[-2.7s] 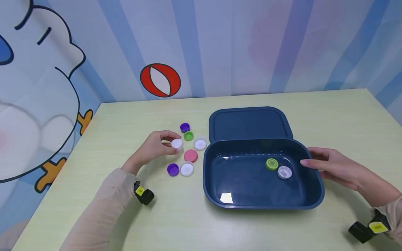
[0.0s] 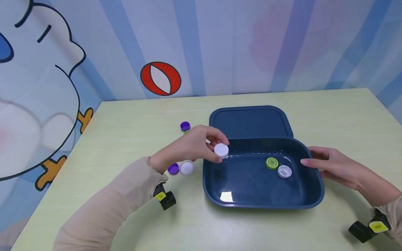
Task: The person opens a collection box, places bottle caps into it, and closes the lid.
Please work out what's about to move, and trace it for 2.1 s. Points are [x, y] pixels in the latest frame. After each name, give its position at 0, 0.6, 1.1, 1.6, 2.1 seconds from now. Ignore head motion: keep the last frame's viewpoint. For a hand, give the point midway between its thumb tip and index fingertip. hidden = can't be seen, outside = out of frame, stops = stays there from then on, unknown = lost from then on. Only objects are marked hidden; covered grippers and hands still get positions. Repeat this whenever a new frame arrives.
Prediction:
plain white bottle cap: hidden [237, 150] [253, 150] [266, 153] [279, 162]

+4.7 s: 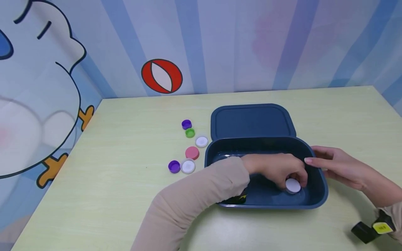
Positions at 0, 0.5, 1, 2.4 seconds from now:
left hand: [288, 184] [289, 184] [290, 182] [265, 155]

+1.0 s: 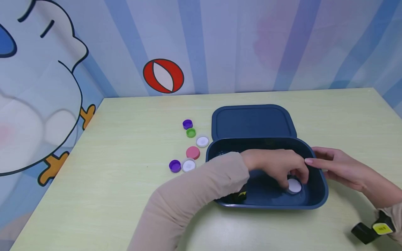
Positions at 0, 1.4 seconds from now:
left hand: [290, 182] [266, 156]

